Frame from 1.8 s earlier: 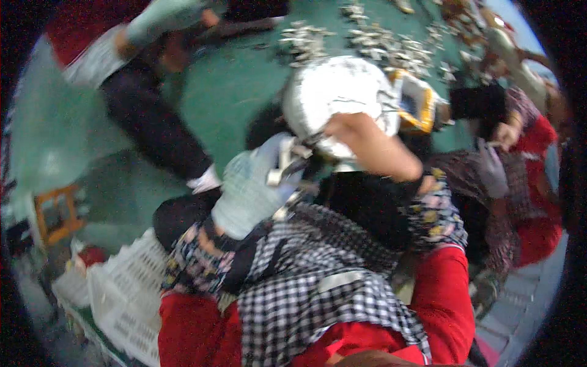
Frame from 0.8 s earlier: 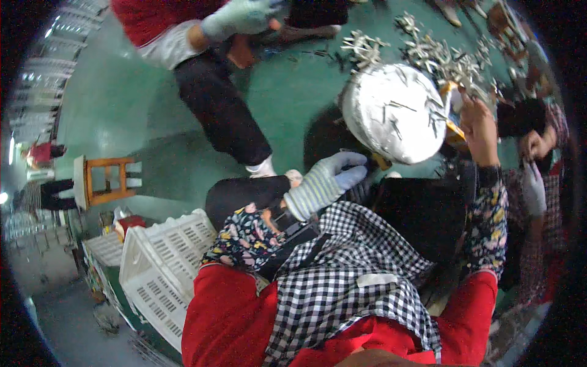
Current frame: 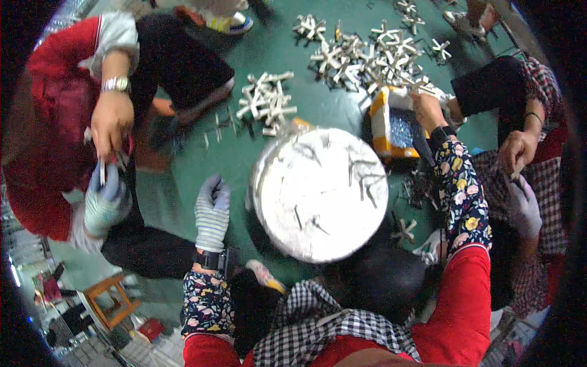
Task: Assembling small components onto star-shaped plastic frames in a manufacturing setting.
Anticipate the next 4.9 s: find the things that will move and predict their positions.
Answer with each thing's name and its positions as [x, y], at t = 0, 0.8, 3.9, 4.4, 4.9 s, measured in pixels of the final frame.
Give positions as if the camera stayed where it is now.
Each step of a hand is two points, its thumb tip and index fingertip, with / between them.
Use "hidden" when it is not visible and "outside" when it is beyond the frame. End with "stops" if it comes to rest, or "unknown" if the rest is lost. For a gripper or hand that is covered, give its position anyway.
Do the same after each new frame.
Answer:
white star-shaped plastic frame: hidden [275, 137] [205, 326] [207, 282] [253, 264]
left hand: [227, 189]/[220, 179] [264, 154]/[263, 147] [201, 322]/[205, 307] [221, 285]/[218, 260] [280, 267]/[273, 246]
right hand: [411, 96]/[409, 101] [400, 176]/[398, 168] [352, 234]/[338, 230] [338, 220]/[332, 212] [345, 205]/[338, 204]

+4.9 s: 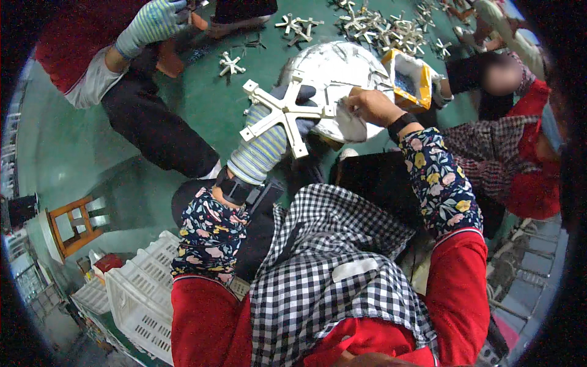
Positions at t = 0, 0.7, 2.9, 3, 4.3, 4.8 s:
white star-shaped plastic frame: [285, 111] [289, 117] [310, 180] [310, 180] [304, 169] [301, 173]
thin hinged metal strip: [349, 101] [348, 87] [335, 160] [336, 160] [334, 160] [332, 164]
left hand: [313, 115]/[311, 94] [306, 119]/[309, 101] [293, 248]/[331, 176] [294, 251]/[332, 176] [325, 162]/[326, 139] [319, 167]/[325, 152]
right hand: [359, 111]/[353, 109] [354, 99]/[351, 92] [333, 157]/[339, 151] [335, 158]/[340, 151] [337, 150]/[333, 142] [334, 157]/[332, 148]

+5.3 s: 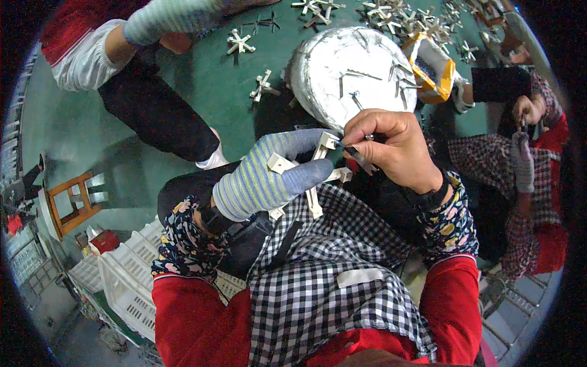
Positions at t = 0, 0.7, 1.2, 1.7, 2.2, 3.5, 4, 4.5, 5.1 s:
white star-shaped plastic frame: [308, 174] [309, 175] [308, 175] [308, 175] [319, 183] [317, 185] [322, 185] [338, 166] [342, 149]
thin hinged metal strip: [358, 157] [353, 161] [352, 167] [353, 159] [346, 159] [355, 134] [354, 123] [369, 103] [378, 104]
left hand: [333, 165]/[342, 152] [337, 170]/[343, 150] [333, 167]/[341, 156] [331, 167]/[341, 150] [332, 204]/[345, 160] [336, 144]/[342, 140] [343, 137]/[345, 137] [347, 113]/[358, 111] [345, 97]/[361, 102]
right hand: [349, 151]/[348, 145] [346, 157]/[345, 146] [349, 155]/[348, 147] [349, 152]/[347, 144] [342, 155]/[340, 148] [340, 155]/[340, 117] [341, 149]/[336, 102] [392, 80]/[352, 83] [375, 116]/[360, 91]

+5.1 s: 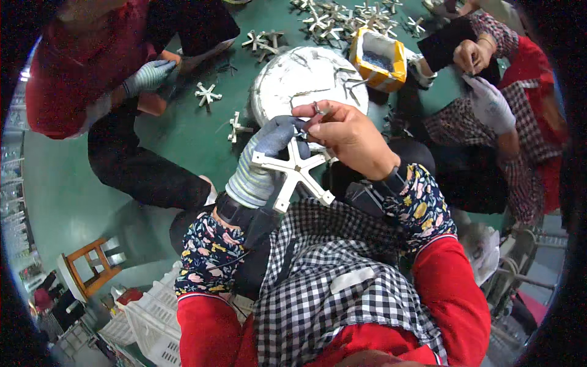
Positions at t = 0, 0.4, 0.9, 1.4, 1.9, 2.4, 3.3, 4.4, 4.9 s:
white star-shaped plastic frame: [297, 169] [298, 173] [289, 195] [287, 197] [286, 192] [287, 190] [295, 190] stops
thin hinged metal strip: [314, 118] [312, 127] [307, 148] [312, 158] [292, 174] [291, 177] [298, 172] [309, 167] [297, 172]
left hand: [283, 124]/[302, 122] [279, 135]/[296, 124] [292, 156]/[302, 152] [287, 159]/[298, 152] [284, 153]/[292, 143] [284, 157]/[290, 149] [285, 152]/[293, 133] [296, 170]/[290, 150] [287, 168]/[289, 154]
right hand: [313, 131]/[296, 113] [304, 136]/[297, 128] [306, 158]/[297, 152] [304, 166]/[288, 158] [298, 163]/[288, 152] [295, 169]/[298, 158] [302, 164]/[307, 150] [296, 156]/[299, 160] [288, 163]/[294, 163]

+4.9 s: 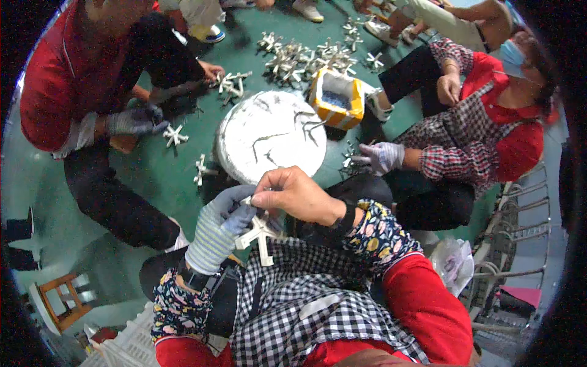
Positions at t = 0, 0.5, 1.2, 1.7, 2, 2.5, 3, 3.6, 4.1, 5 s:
white star-shaped plastic frame: [260, 229] [263, 232] [259, 232] [262, 231] [259, 232] [260, 231] [259, 228] [257, 234] [256, 231] [248, 236]
thin hinged metal strip: [261, 209] [264, 198] [267, 184] [267, 203] [264, 207] [265, 208] [265, 206] [259, 190] [258, 194] [246, 203]
right hand: [253, 200]/[259, 201] [252, 203]/[262, 194] [251, 201]/[251, 189] [272, 190]/[254, 175] [277, 195]/[265, 184] [271, 203]/[265, 193] [272, 206]/[270, 197] [270, 204]/[267, 196] stops

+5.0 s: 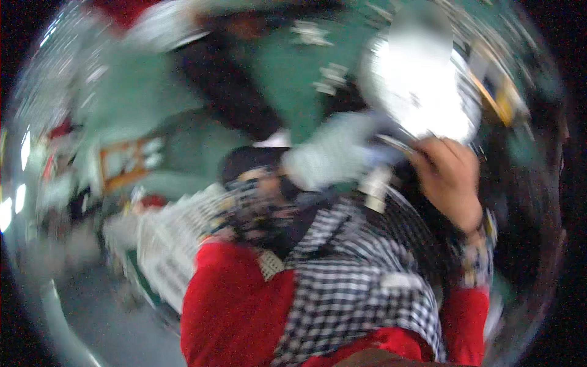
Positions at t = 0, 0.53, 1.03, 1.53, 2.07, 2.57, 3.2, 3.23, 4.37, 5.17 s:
white star-shaped plastic frame: [378, 176] [410, 160] [392, 159] [401, 154] [383, 166] [363, 171] [371, 157] [373, 159] [389, 164] [387, 177]
thin hinged metal strip: [394, 142] [423, 115] [417, 126] [417, 125] [417, 124] [403, 145] [398, 117] [401, 116] [416, 126] [427, 131]
left hand: [401, 158]/[397, 139] [413, 132]/[411, 126] [408, 144]/[406, 129] [401, 151]/[412, 131] [393, 144]/[393, 127] [382, 150]/[390, 134] [395, 135]/[399, 129] [395, 134]/[400, 130] [395, 162]/[400, 144] [395, 162]/[391, 144]
right hand: [415, 156]/[420, 151] [427, 132]/[428, 128] [422, 137]/[422, 137] [432, 142]/[427, 134] [414, 147]/[418, 139] [404, 153]/[398, 155] [421, 139]/[414, 130] [422, 140]/[414, 130] [426, 149]/[420, 133] [420, 153]/[422, 156]

